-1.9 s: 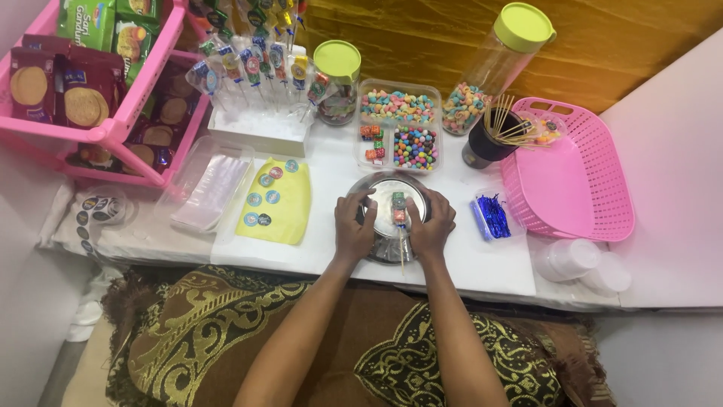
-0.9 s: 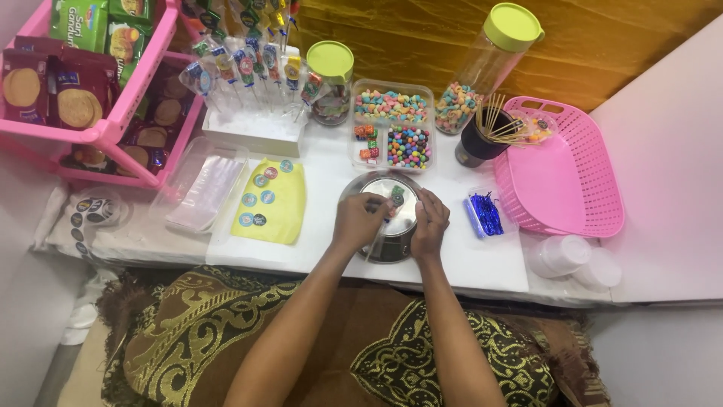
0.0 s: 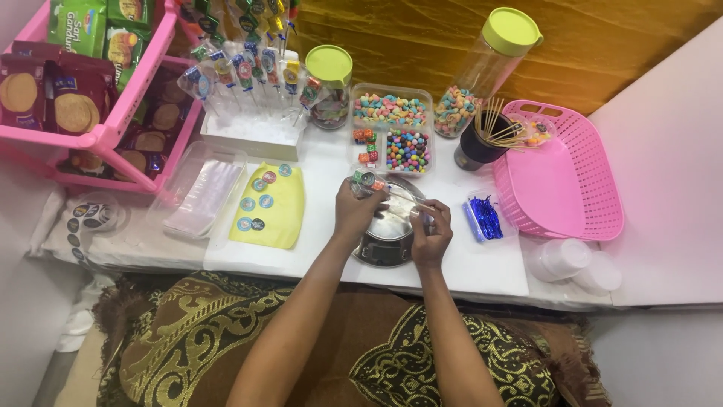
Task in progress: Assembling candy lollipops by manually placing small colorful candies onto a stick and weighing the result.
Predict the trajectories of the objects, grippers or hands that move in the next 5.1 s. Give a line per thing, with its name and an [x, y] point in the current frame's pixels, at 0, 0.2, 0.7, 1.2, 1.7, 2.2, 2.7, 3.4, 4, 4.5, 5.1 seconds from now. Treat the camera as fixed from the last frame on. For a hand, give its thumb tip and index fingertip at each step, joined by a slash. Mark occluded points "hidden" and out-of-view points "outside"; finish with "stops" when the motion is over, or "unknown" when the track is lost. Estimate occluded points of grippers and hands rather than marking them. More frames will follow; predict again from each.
plastic-wrapped candy lollipop: [381, 189] [386, 191] [392, 200] [391, 193] [382, 187] [385, 181] [390, 181] [396, 202] [393, 208] [374, 144] [309, 99]
left hand: [390, 192]/[371, 182] [390, 196]/[371, 183] [402, 202]/[381, 187] [396, 193]/[367, 183] [392, 190]/[381, 190] [391, 184]/[385, 186] [392, 189]/[394, 190] [397, 198]/[394, 193] [394, 202]/[390, 197] [335, 197]/[349, 210] [345, 206]/[352, 217]
right hand: [410, 216]/[415, 213] [410, 219]/[414, 212] [401, 214]/[411, 204] [407, 216]/[411, 207] [428, 212]/[418, 221] [406, 216]/[403, 219] [426, 215]/[415, 209] [403, 191]/[396, 198] [400, 197]/[397, 206] [382, 131]/[386, 133] [308, 97]/[320, 96]

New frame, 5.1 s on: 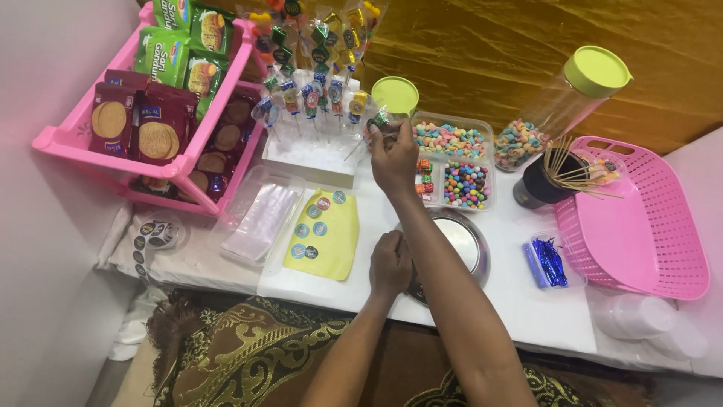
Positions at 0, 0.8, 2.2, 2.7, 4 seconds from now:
left hand: [400, 238]/[406, 250] [402, 239]/[407, 250] [402, 245]/[407, 253] [404, 240]/[406, 250] [416, 240]/[405, 253]
right hand: [375, 128]/[386, 127] [369, 124]/[382, 96] [363, 133]/[371, 115] [365, 141]/[384, 105] [470, 248]/[470, 233]

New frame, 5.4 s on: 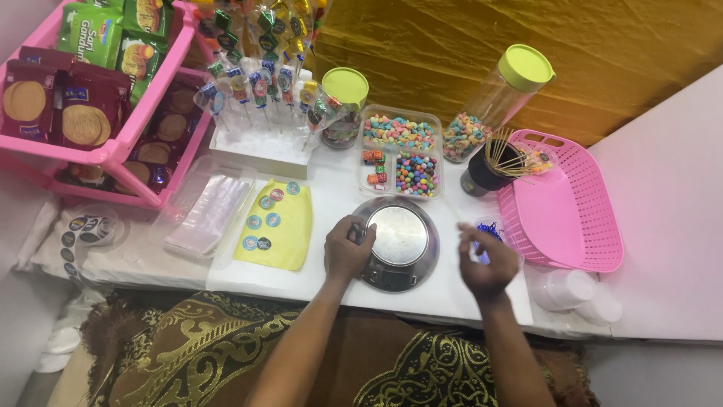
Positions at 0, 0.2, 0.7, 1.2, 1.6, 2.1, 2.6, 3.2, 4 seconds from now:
wooden skewer: [458, 220] [383, 243] [371, 218] [372, 214] [372, 214] [370, 222] [384, 229] stops
orange cube candy: [373, 179] [373, 179] [373, 179] [372, 177] [383, 181] [400, 185] [397, 191] [395, 194] [386, 204]
left hand: [374, 225]/[364, 232] [373, 221]/[371, 237] [377, 222]/[374, 238] [376, 223]/[372, 237] [377, 224]/[372, 236] [374, 223]/[371, 234] [384, 236]/[375, 246] stops
right hand: [465, 231]/[465, 233] [388, 263]/[388, 262] [406, 219]/[401, 212] [374, 177]/[377, 173] [370, 181]/[374, 174] [404, 188]/[403, 183] [402, 190]/[401, 183] [399, 194]/[397, 187] [382, 203]/[385, 196]

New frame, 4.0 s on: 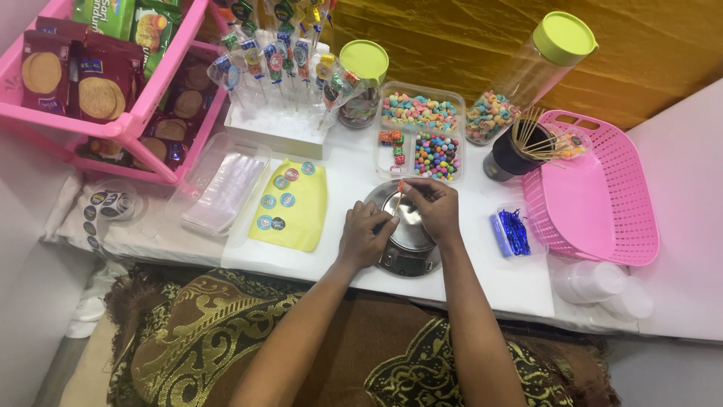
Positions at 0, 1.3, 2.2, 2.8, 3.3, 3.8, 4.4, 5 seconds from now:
wooden skewer: [395, 213] [392, 211] [392, 210] [389, 211] [384, 212] stops
orange cube candy: [403, 188] [394, 200] [393, 200] [391, 203] [385, 205] stops
red cube candy: [394, 170] [394, 170] [394, 170] [394, 170] [394, 170] [394, 170] [394, 170] [396, 154]
left hand: [397, 215]/[390, 228] [395, 213]/[389, 227] [395, 212]/[389, 221] [396, 212]/[389, 216] [388, 205]/[388, 211] stops
right hand: [399, 186]/[402, 179] [390, 199]/[394, 191] [390, 201]/[393, 193] [389, 202]/[393, 193] [390, 200]/[388, 199] [422, 168]/[416, 166] [401, 170]/[396, 168] [400, 163]/[399, 158]

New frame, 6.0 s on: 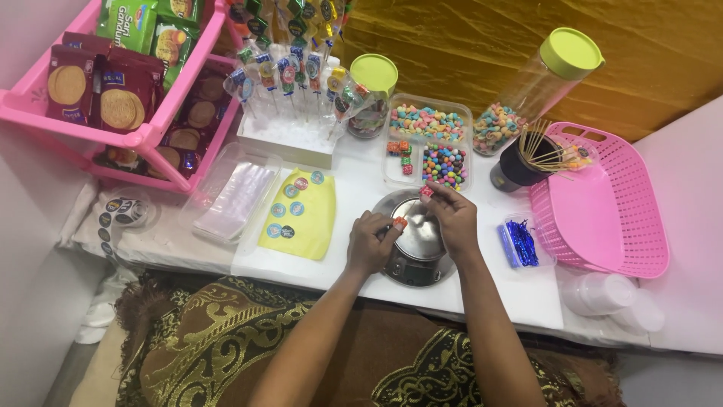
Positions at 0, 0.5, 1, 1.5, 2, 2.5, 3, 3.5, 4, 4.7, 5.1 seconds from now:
red cube candy: [427, 192] [421, 193] [417, 194] [412, 200] [409, 203] [404, 207] [401, 211] [398, 213] stops
right hand: [422, 200]/[428, 183] [421, 198]/[424, 182] [418, 199]/[421, 184] [412, 204]/[414, 191] [409, 205]/[410, 192] [399, 211]/[402, 197] [397, 216]/[398, 201] [402, 215]/[398, 201] [398, 216]/[395, 203] stops

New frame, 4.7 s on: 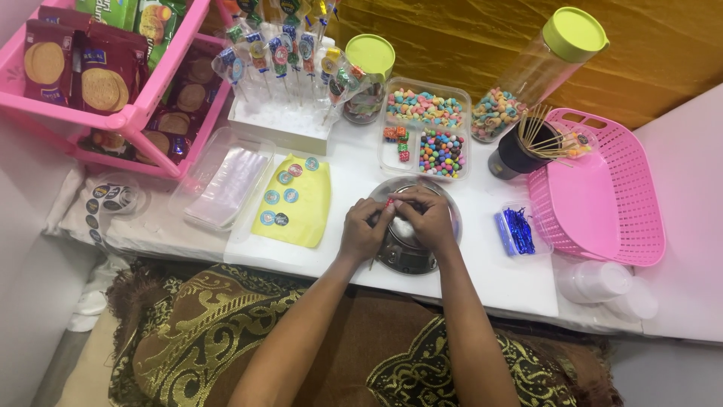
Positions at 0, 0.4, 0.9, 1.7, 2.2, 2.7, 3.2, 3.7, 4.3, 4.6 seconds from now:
green cube candy: [402, 147] [402, 147] [402, 147] [402, 147] [402, 147] [401, 150] [397, 148] [409, 169] [402, 182] [400, 186]
right hand: [394, 204]/[390, 196] [393, 203]/[389, 197] [413, 182]/[416, 179] [413, 161]/[410, 155] [408, 163]/[409, 162] [403, 158]/[408, 152] [396, 156]/[403, 148] [407, 177]/[415, 167] [407, 181]/[410, 173] [406, 184]/[408, 178]

